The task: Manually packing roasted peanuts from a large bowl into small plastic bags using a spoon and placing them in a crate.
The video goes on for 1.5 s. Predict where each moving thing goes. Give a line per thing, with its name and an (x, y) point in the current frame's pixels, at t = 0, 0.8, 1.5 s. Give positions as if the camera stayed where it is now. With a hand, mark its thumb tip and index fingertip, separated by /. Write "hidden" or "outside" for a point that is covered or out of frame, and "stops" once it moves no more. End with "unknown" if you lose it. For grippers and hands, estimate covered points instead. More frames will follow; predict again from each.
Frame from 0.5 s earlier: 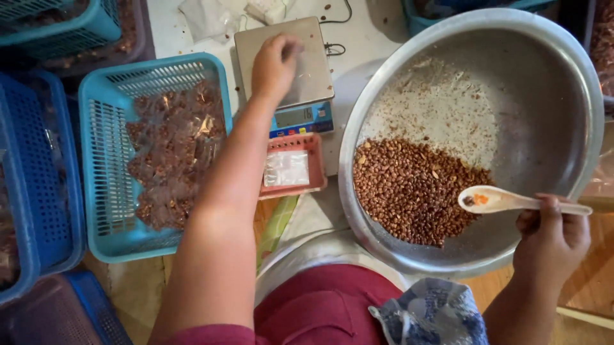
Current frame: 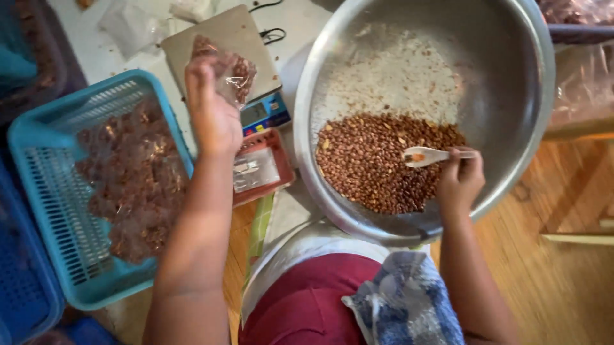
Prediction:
white plastic spoon: (435, 156) (463, 149) (458, 166)
small plastic bag of peanuts: (230, 75) (377, 181) (205, 50)
left hand: (208, 67)/(214, 65) (383, 193)/(393, 170) (223, 55)/(199, 32)
right hand: (458, 150)/(454, 155) (499, 150)/(493, 149) (490, 162)/(485, 164)

